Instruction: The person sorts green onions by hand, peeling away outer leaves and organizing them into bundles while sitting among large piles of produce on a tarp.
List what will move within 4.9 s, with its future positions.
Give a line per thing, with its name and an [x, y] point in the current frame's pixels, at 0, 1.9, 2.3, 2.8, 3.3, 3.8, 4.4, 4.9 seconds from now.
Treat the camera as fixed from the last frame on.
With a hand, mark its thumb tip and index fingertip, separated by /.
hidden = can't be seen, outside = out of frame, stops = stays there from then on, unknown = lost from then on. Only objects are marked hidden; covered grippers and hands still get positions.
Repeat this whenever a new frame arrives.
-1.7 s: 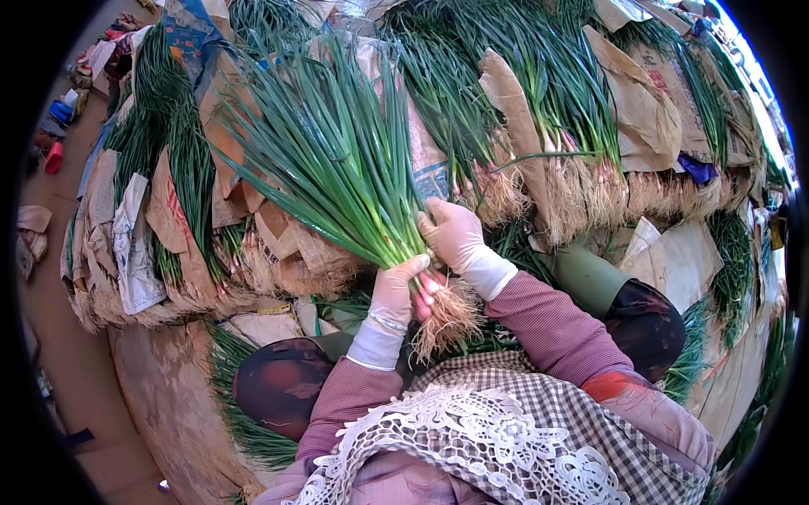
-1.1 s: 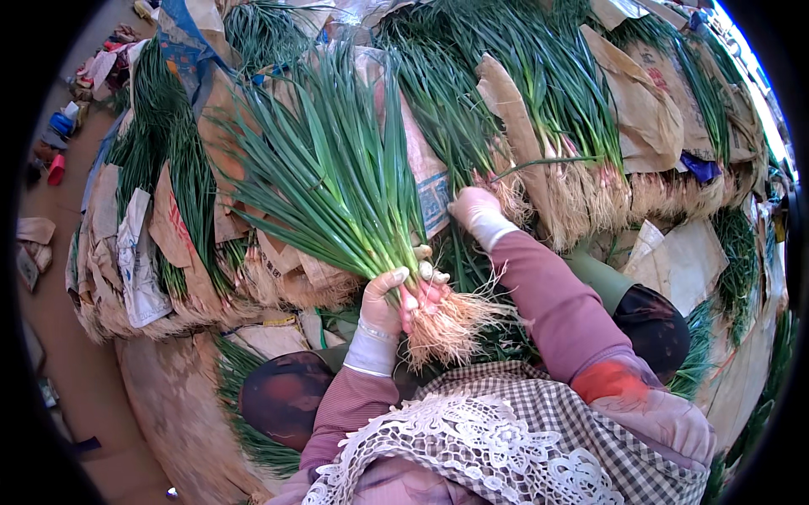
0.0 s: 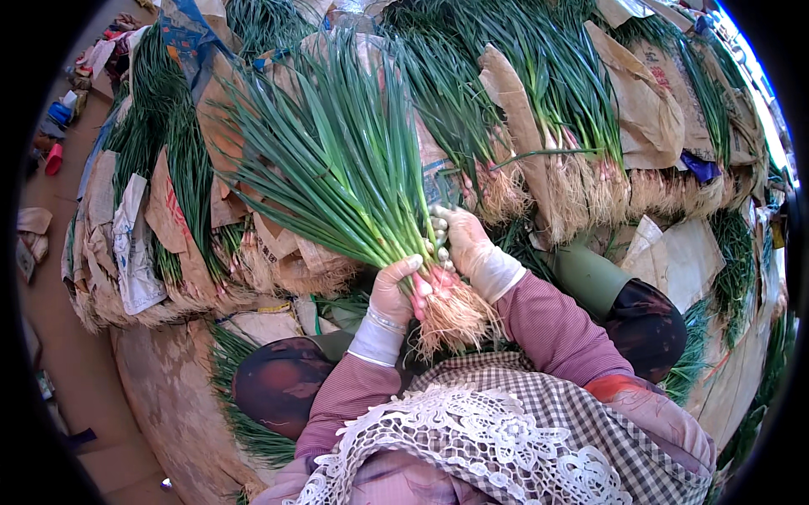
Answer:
bunch of green onions: [364, 187] [364, 185] [347, 189] [362, 187] [369, 194] [358, 195] [372, 192] [283, 157]
left hand: [412, 260]/[431, 248] [393, 254]/[422, 240] [383, 263]/[416, 239] [404, 251]/[427, 241] [406, 259]/[431, 255] [403, 262]/[430, 244] [431, 268]/[447, 257] [386, 343]/[387, 287]
right hand: [434, 199]/[427, 206] [433, 273]/[438, 268] [454, 180]/[462, 180] [435, 223]/[441, 237] [439, 210]/[437, 213] [439, 271]/[442, 270] [450, 219]/[440, 194] [462, 305]/[448, 310]

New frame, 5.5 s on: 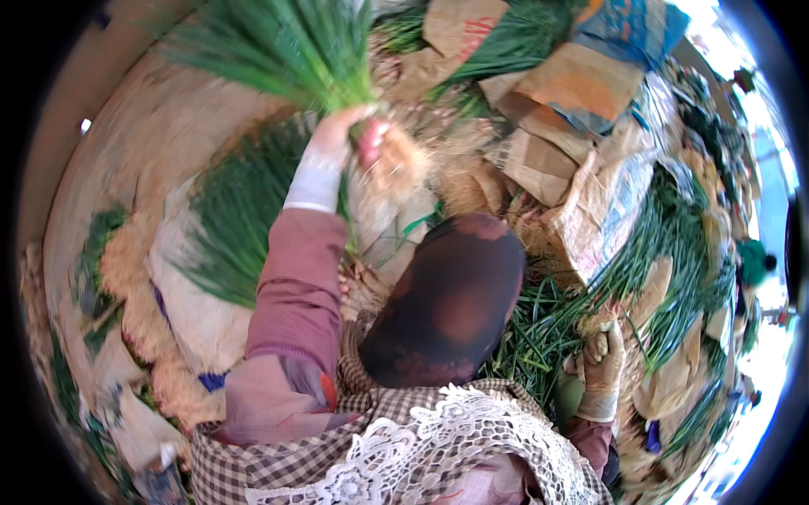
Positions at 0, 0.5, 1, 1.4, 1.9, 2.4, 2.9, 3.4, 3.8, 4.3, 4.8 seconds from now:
bunch of green onions: [316, 63] [397, 158] [478, 190] stops
bunch of green onions: hidden hidden hidden hidden hidden hidden hidden [657, 286] [600, 282] [611, 277] [601, 256]
loose clump of unpeeled green onions: [619, 265] [619, 265] [629, 265] [634, 286] [628, 284] [661, 283] [658, 300] stops
left hand: [369, 105]/[385, 111] [425, 184]/[429, 196] [455, 96]/[454, 92] [595, 301]/[596, 301] [567, 325]/[567, 328] [577, 317]/[579, 320] [571, 311]/[569, 322] [581, 298]/[577, 317] [564, 324]/[564, 331] [584, 308]/[585, 335] [571, 314]/[569, 325]
right hand: [617, 324]/[606, 328] [559, 346]/[561, 340] [605, 291]/[603, 292] [605, 319]/[598, 315] [597, 309]/[601, 318] [642, 317]/[646, 309] [618, 324]/[621, 321] [635, 317]/[630, 318] [584, 299]/[576, 301] [584, 295]/[574, 296] [594, 316]/[600, 317]

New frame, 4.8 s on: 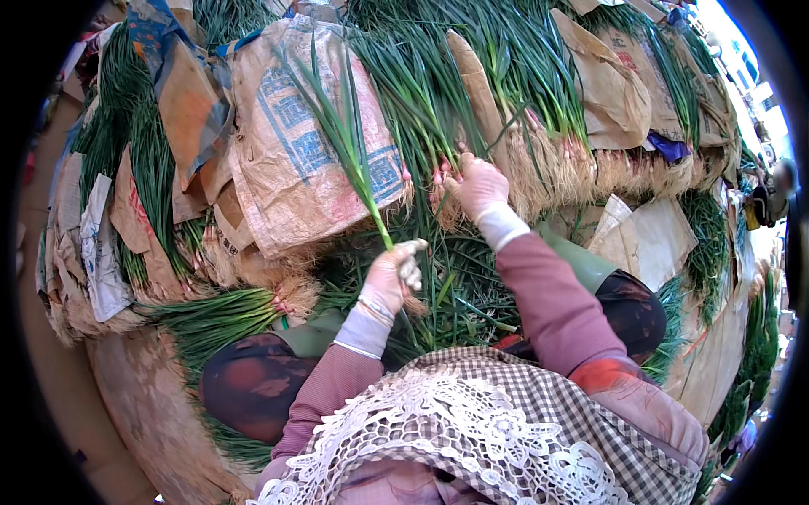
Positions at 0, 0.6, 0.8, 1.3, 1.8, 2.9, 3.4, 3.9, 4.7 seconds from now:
bunch of green onions: [358, 170] [377, 189] [369, 181] [350, 176] [367, 181] [368, 185] [391, 195] [369, 194] [366, 179]
left hand: [408, 241]/[423, 245] [398, 237]/[412, 252] [392, 227]/[401, 259] [391, 229]/[411, 239] [397, 232]/[408, 249] [403, 231]/[416, 246] [424, 242]/[426, 260] [409, 240]/[414, 262] [407, 228]/[422, 235]
right hand: [450, 184]/[460, 173] [415, 214]/[412, 226] [416, 241]/[424, 242] [436, 179]/[446, 174] [404, 226]/[407, 233] [421, 205]/[405, 217] [425, 201]/[418, 212] [438, 268]/[441, 269] [426, 248]/[435, 238]

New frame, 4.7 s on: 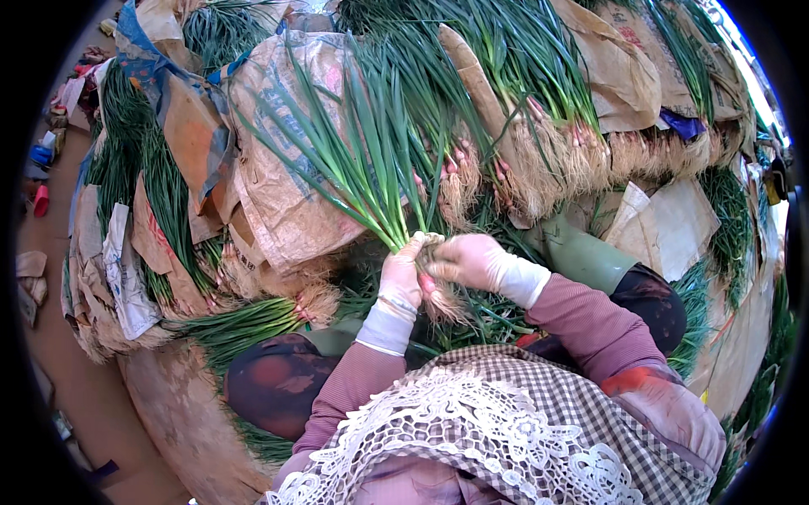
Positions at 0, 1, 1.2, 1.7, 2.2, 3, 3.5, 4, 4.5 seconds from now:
bunch of green onions: [369, 187] [350, 182] [370, 187] [371, 188] [355, 186] [372, 189] [339, 188] [357, 191] [368, 193]
left hand: [415, 233]/[431, 238] [406, 227]/[424, 230] [415, 231]/[429, 236] [408, 235]/[420, 237] [408, 229]/[418, 226] [418, 235]/[418, 246] [400, 230]/[411, 226] [401, 232]/[412, 243] [409, 247]/[422, 246]
right hand: [435, 251]/[445, 240] [442, 195]/[453, 193] [447, 225]/[447, 238] [438, 247]/[454, 247] [438, 224]/[448, 215] [455, 235]/[459, 233] [440, 181]/[441, 179] [413, 214]/[418, 220] [437, 201]/[451, 197]

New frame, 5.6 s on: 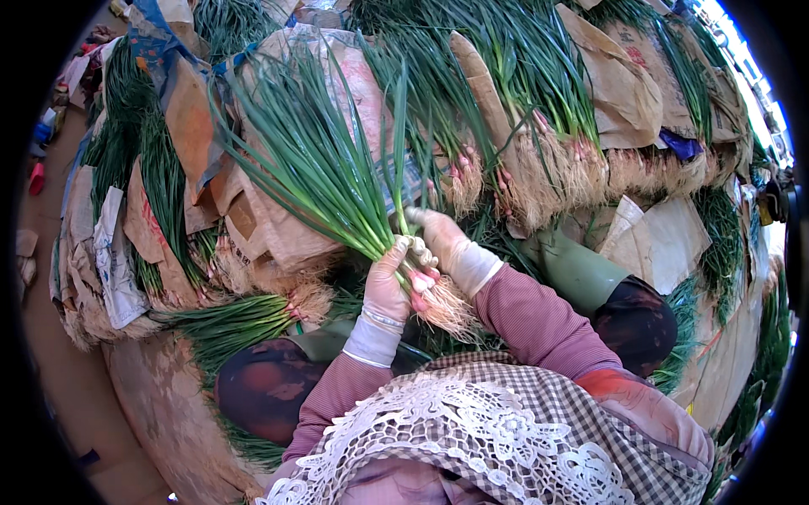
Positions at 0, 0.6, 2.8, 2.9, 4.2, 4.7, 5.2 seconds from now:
bunch of green onions: [348, 196] [347, 195] [354, 186] [354, 186] [326, 183] [343, 194] [354, 189]
left hand: [399, 242]/[412, 243] [399, 252]/[407, 244] [408, 239]/[418, 241] [410, 241]/[420, 244] [384, 236]/[392, 224] [411, 245]/[419, 237] [411, 240]/[427, 239]
right hand: [402, 212]/[395, 226] [475, 279]/[483, 271] [420, 200]/[404, 222] [415, 198]/[399, 214] [466, 151]/[463, 160] [427, 232]/[442, 233] [429, 230]/[430, 235]

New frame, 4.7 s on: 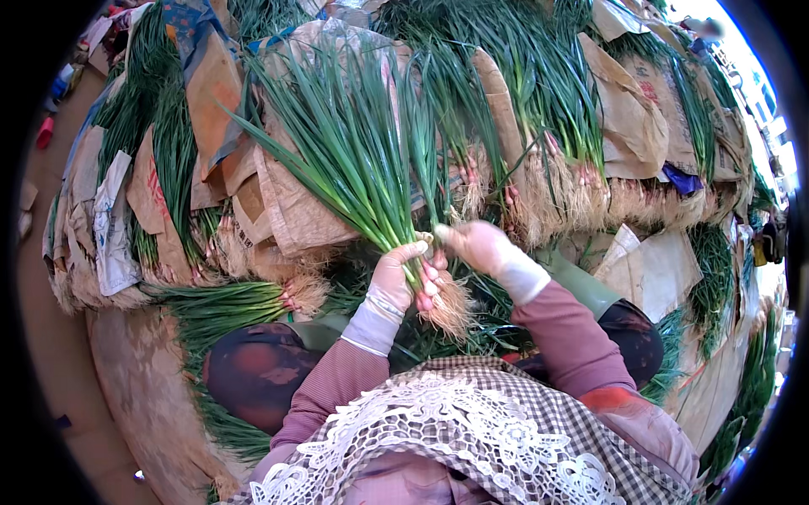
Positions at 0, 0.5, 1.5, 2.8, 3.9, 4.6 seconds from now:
bunch of green onions: [360, 187] [373, 183] [162, 237] [242, 298] stops
few green onions: hidden hidden hidden hidden [336, 192] [392, 213]
loose clump of unpeeled green onions: [458, 126] [458, 126] [458, 126] [461, 124] [453, 135] [447, 155]
left hand: [420, 245]/[428, 239] [422, 240]/[437, 241] [230, 267]/[269, 259] [131, 314]/[137, 278] [395, 224]/[416, 226] [407, 242]/[433, 256]
right hand: [437, 234]/[449, 239] [436, 235]/[435, 240] [441, 287]/[431, 294] [462, 182]/[465, 180] [473, 184]/[475, 187] [417, 218]/[420, 228]

